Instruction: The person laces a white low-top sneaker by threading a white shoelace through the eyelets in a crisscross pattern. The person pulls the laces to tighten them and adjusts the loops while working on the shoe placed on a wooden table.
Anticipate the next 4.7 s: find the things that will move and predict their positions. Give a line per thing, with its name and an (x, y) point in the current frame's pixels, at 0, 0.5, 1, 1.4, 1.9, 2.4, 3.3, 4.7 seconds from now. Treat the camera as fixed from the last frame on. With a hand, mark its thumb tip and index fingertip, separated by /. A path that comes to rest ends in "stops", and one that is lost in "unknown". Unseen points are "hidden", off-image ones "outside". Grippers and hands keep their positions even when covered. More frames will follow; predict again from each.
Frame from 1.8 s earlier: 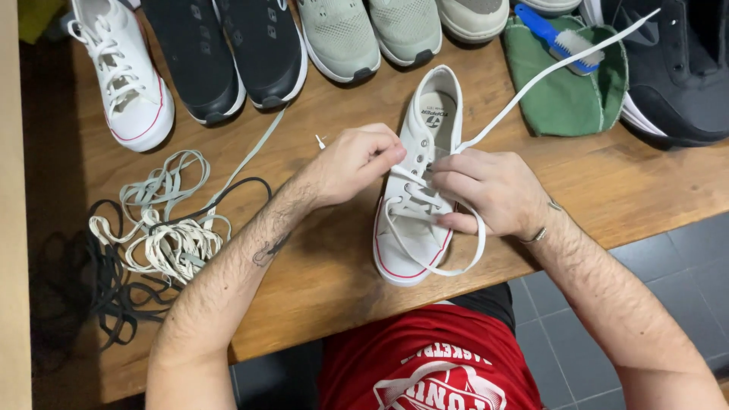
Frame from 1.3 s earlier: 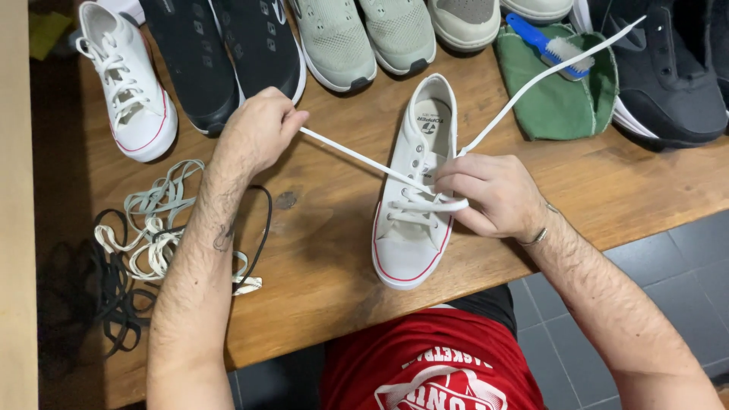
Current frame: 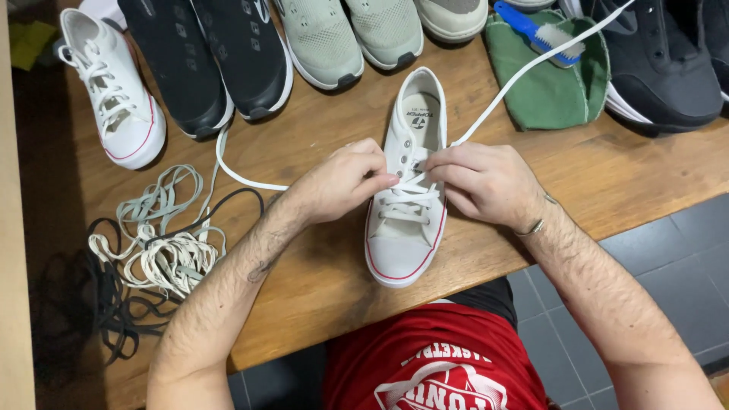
white shoelace: (409, 191) (411, 189) (408, 191) (407, 191) (405, 187) (413, 190) (417, 193) (424, 202)
left hand: (396, 178)/(373, 185) (370, 157)/(346, 166) (384, 171)/(375, 180) (379, 164)/(362, 176) (385, 160)/(405, 142) (390, 153)/(395, 161) (399, 161)/(416, 145) (457, 172)/(467, 148)
right hand: (440, 173)/(429, 180) (442, 170)/(439, 178) (427, 158)/(420, 143) (435, 155)/(442, 159) (435, 151)/(436, 153) (434, 144)/(450, 151) (430, 167)/(433, 154) (459, 173)/(487, 181)

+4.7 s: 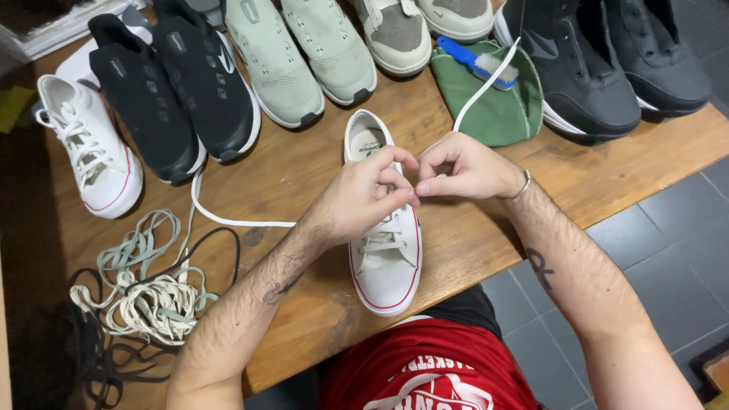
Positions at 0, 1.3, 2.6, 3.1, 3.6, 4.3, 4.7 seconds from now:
white shoelace: (384, 224) (376, 230) (379, 239) (386, 239) (383, 233) (386, 229) (387, 226)
left hand: (409, 195)/(416, 172) (394, 200)/(410, 177) (376, 313)/(369, 318) (391, 248)/(390, 239) (388, 230)/(390, 227) (382, 203)/(376, 206) (386, 207)/(384, 210)
right hand: (413, 195)/(439, 200) (552, 270)/(539, 263) (391, 315)/(386, 308) (401, 232)/(404, 245) (397, 211)/(396, 223) (407, 208)/(412, 200) (409, 210)/(404, 200)

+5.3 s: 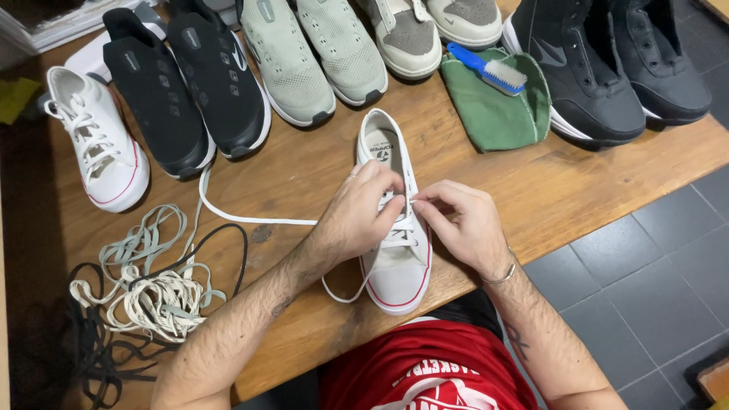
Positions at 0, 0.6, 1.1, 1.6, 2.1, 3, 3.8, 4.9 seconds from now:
white shoelace: (399, 225) (396, 223) (419, 212) (386, 219) (393, 222) stops
left hand: (401, 199)/(405, 189) (387, 193)/(409, 193) (382, 187)/(406, 194) (379, 182)/(390, 179) (388, 205)/(399, 203) (397, 200)/(393, 208) (398, 206)/(395, 203) (378, 208)/(384, 193)
right hand: (417, 203)/(414, 200) (536, 165)/(534, 166) outside (440, 187)/(432, 179) (411, 195)/(415, 196) (407, 193)/(406, 199) (411, 192)/(411, 201) (413, 185)/(416, 190)

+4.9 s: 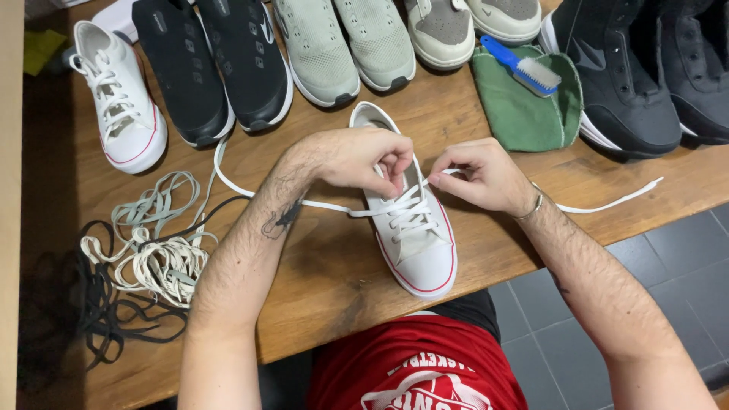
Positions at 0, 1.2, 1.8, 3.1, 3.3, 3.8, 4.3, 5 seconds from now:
white shoelace: (408, 210) (408, 209) (407, 208) (399, 211) (399, 225) (402, 236) (404, 235) (400, 243)
left hand: (393, 195)/(400, 180) (389, 177)/(415, 170) (377, 151)/(397, 152) (352, 187)/(353, 207) (343, 187)/(346, 208) (321, 187)/(323, 204) (319, 194)/(319, 208) (281, 178)/(285, 196)
right hand: (430, 176)/(433, 181) (460, 144)/(476, 148) (473, 123)/(493, 130) (383, 168)/(379, 168) (349, 200)/(347, 198) (354, 199)/(350, 195) (371, 208)/(377, 209) (406, 220)/(393, 211)

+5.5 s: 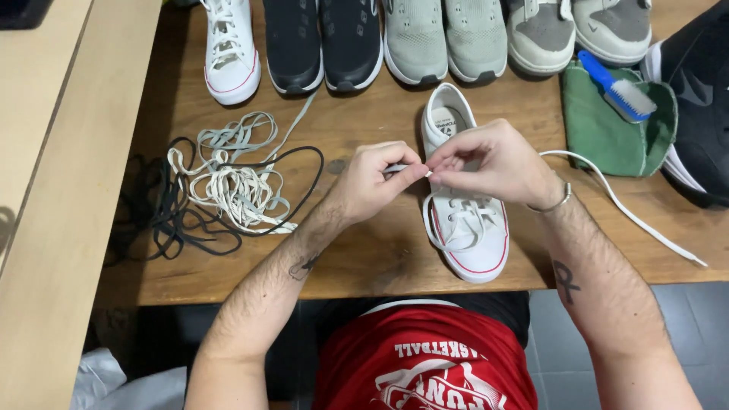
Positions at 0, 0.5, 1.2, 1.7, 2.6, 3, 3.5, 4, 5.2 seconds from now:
white shoelace: (462, 214) (464, 210) (463, 204) (463, 201) (462, 201) (460, 202) (461, 202) (461, 200) (458, 190)
left hand: (425, 163)/(418, 173) (430, 167)/(426, 171) (435, 164)/(445, 163) (436, 175)/(456, 157) (440, 189)/(434, 176) (439, 176)/(434, 184) (438, 177)/(432, 182) (435, 176)/(435, 182) (251, 75)/(249, 92)
right hand: (430, 184)/(429, 171) (447, 186)/(440, 171) (455, 171)/(454, 167) (479, 168)/(481, 168) (449, 178)/(463, 181) (452, 176)/(456, 185) (444, 171)/(453, 185) (442, 171)/(451, 183) (444, 160)/(469, 171)

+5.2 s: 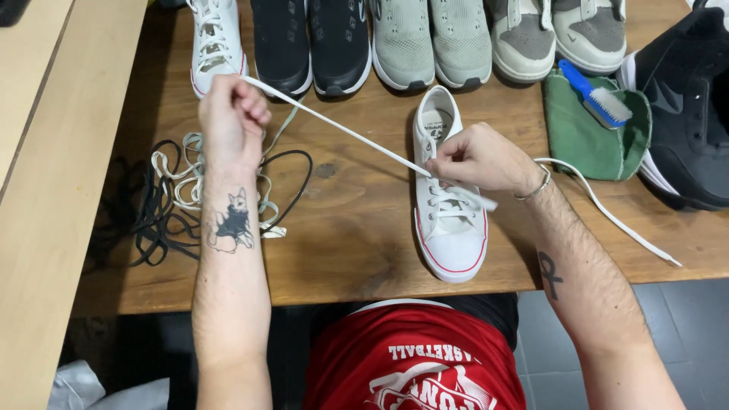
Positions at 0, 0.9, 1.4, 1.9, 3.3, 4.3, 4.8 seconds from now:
left hand: (241, 81)/(239, 98) (424, 180)/(415, 180) (381, 157)/(364, 164) (360, 166)/(346, 171) (417, 164)/(418, 177) (427, 175)/(428, 177) (427, 175)/(425, 174)
right hand: (433, 166)/(458, 177) (438, 171)/(440, 179) (435, 172)/(437, 179) (431, 154)/(440, 167) (441, 180)/(449, 179) (441, 170)/(461, 180) (442, 181)/(457, 178)

